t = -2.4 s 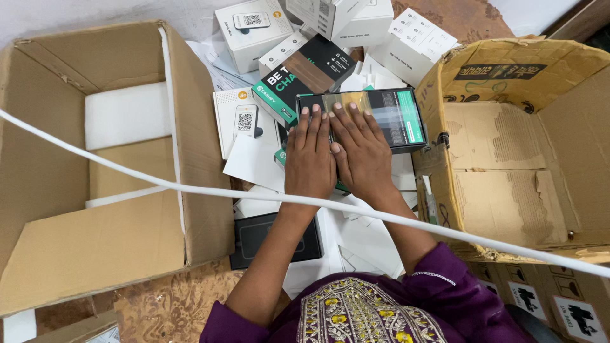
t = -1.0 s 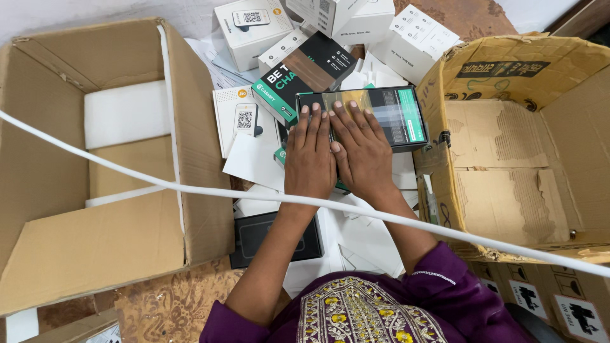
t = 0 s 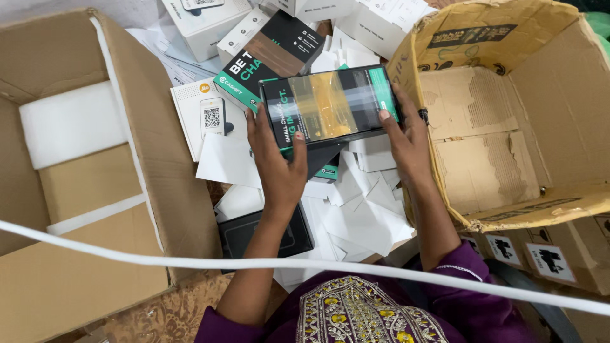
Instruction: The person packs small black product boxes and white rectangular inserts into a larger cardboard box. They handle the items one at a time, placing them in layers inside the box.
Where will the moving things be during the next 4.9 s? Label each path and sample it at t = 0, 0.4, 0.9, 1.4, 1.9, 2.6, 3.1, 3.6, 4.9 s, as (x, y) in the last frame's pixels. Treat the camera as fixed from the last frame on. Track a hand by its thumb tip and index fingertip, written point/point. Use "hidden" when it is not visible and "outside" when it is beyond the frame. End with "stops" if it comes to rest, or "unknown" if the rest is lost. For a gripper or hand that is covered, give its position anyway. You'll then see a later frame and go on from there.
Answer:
black and green box with clear yellowish tape: (330, 109) (425, 119) (514, 156) (491, 167) (470, 183) (472, 175) (482, 187) stops
black and green Be The Change box: (319, 155) (319, 155) (319, 155) (319, 155) (319, 155) (319, 155) (319, 155) (319, 155) (332, 134)
worn yellow cardboard box: (500, 119) (500, 119) (500, 119) (500, 119) (500, 119) (500, 119) (519, 120) (510, 125) (506, 128)
left hand: (299, 133)/(258, 102) (370, 160)/(332, 95) (444, 152)/(483, 118) (455, 185)/(462, 161) (433, 188)/(434, 184) (429, 189)/(431, 182) (432, 221)/(423, 188) (404, 192)/(397, 163) (329, 190)/(269, 140)
right hand: (380, 110)/(393, 83) (508, 129)/(510, 92) (566, 159)/(566, 157) (527, 163)/(533, 163) (497, 200)/(501, 180) (479, 186)/(487, 165) (495, 145)/(504, 135) (531, 185)/(507, 200) (379, 126)/(389, 107)

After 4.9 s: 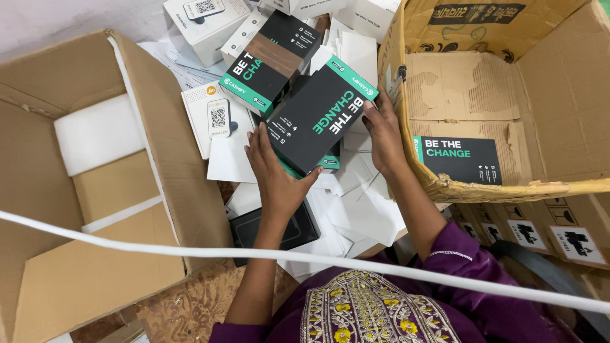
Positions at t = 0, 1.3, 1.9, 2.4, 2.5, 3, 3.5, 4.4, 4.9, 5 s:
black and green Be The Change box: (319, 115) (482, 122) (464, 150) (476, 152) stops
black and green box with yellow tape and white label: (284, 164) (284, 164) (284, 164) (284, 164) (284, 164) (314, 125) (307, 134) (408, 105) (504, 125) (489, 134)
left hand: (322, 169)/(260, 124) (430, 160)/(446, 92) (410, 162)/(414, 149) (440, 146)/(445, 120) (418, 144)/(420, 115) (319, 177)/(271, 128) (305, 187)/(247, 141) (377, 170)/(315, 71) (452, 164)/(462, 80) (440, 159)/(455, 92)
right hand: (367, 105)/(378, 88) (520, 138)/(522, 120) (497, 171)/(499, 150) (520, 115)/(532, 102) (512, 104)/(516, 95) (338, 135)/(359, 104) (343, 129)/(364, 102) (488, 114)/(485, 95) (547, 128)/(550, 134) (524, 141)/(541, 137)

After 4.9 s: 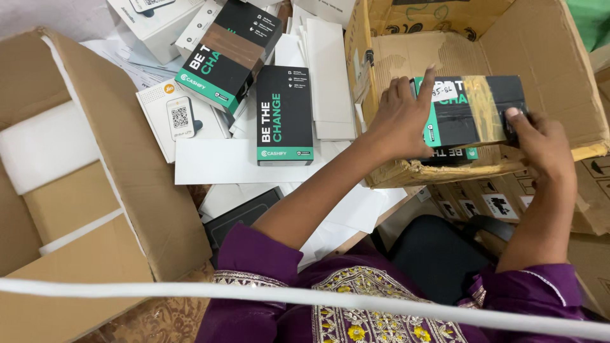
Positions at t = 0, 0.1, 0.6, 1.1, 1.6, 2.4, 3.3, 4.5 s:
black and green box with yellow tape and white label: (469, 111) (455, 120) (438, 128) (440, 130) (440, 130) (440, 130) (440, 130) hidden
black and green box with brown tape: (230, 54) (230, 54) (230, 54) (230, 54) (226, 56) (228, 57) (466, 68) (462, 124)
left hand: (422, 154)/(426, 69) (411, 148)/(421, 81) (397, 152)/(392, 121) (412, 132)/(414, 99) (246, 105)/(183, 75) (241, 116)/(167, 74) (419, 134)/(390, 36) (423, 159)/(401, 96)
right hand: (508, 112)/(512, 116) (489, 125)/(504, 120) (467, 133)/(483, 124) (477, 114)/(486, 106) (294, 113)/(296, 100) (268, 45)/(281, 23) (534, 74)/(546, 68) (500, 125)/(512, 132)

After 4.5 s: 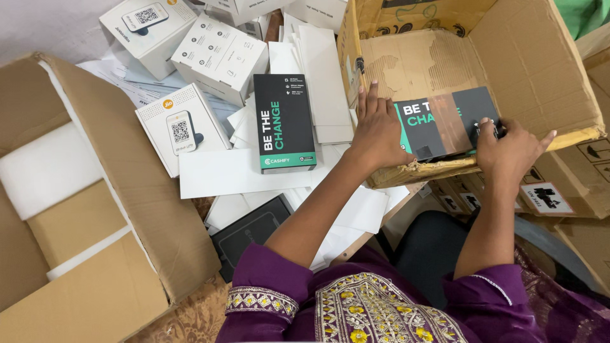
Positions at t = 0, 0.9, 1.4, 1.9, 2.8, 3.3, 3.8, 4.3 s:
black and green box with brown tape: (446, 124) (407, 142) stops
black and green Be The Change box: (285, 122) (278, 123) (276, 128) (281, 114) (490, 97) (482, 108) (464, 112) (466, 127)
left hand: (412, 160)/(385, 99) (294, 147)/(252, 123) (277, 163)/(252, 150) (274, 151)/(249, 132) (436, 78)/(440, 66) (433, 83)/(430, 80) (433, 105)/(407, 89) (434, 118)/(416, 98)
right hand: (487, 121)/(500, 126) (332, 149)/(331, 137) (296, 170)/(305, 147) (306, 166)/(312, 139) (549, 106)/(571, 85) (547, 113)/(553, 113) (515, 122)/(524, 112) (523, 140)/(527, 127)

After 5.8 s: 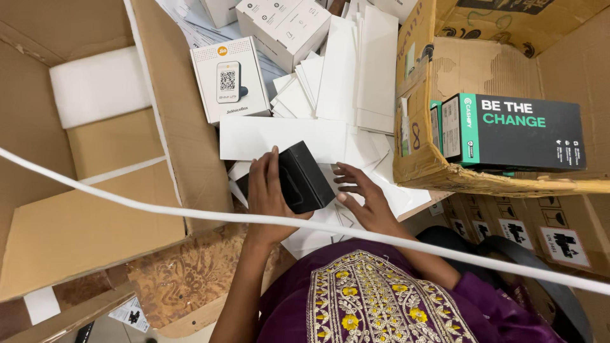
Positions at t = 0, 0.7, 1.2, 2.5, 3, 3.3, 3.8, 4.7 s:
black and green Be The Change box: (519, 132) (519, 132) (519, 132) (589, 68) (475, 92) (474, 91) (502, 92) hidden
black Small Change Big Impact box: (291, 181) (397, 166) (576, 57) (522, 8) outside outside (555, 33) (493, 79)
left hand: (315, 209)/(272, 151) (369, 215)/(319, 116) (509, 63)/outside (457, 32)/outside (466, 22)/outside (476, 25)/outside (500, 53)/outside (482, 151)/(474, 114)
right hand: (337, 196)/(337, 167) (452, 177)/(460, 143) outside (587, 119)/outside (501, 113)/(495, 77) (504, 100)/(491, 80) (578, 45)/(576, 30) (496, 114)/(519, 67)

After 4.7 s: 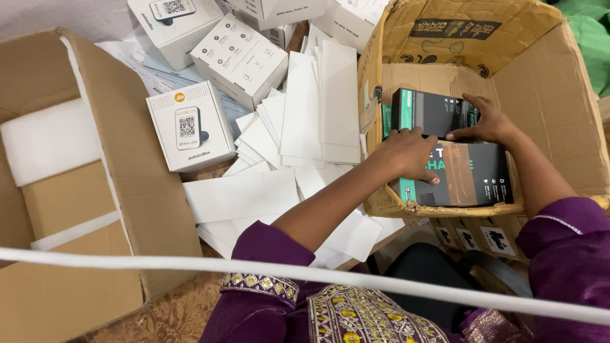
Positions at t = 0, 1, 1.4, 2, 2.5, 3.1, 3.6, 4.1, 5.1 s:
black Small Change Big Impact box: (438, 114) (431, 128) (424, 134) (415, 148) stops
white rectangular insert: (242, 195) (242, 195) (242, 195) (242, 195) (242, 195) (240, 202) (277, 189) (270, 180) (263, 179)
white rectangular insert: (340, 93) (340, 93) (340, 93) (340, 93) (340, 93) (340, 93) (340, 93) (326, 95) (299, 143)
left hand: (436, 185)/(426, 147) (440, 189)/(422, 139) (438, 193)/(412, 154) (461, 170)/(449, 138) (281, 181)/(283, 172) (244, 223)/(225, 211) (276, 206)/(256, 189) (266, 198)/(245, 178) (256, 192)/(240, 176)
right hand: (451, 140)/(468, 95) (433, 136)/(431, 112) (424, 136)/(421, 117) (435, 134)/(422, 105) (348, 220)/(340, 194) (276, 244)/(273, 190) (301, 196)/(317, 164) (305, 158)/(321, 137) (292, 218)/(300, 192)

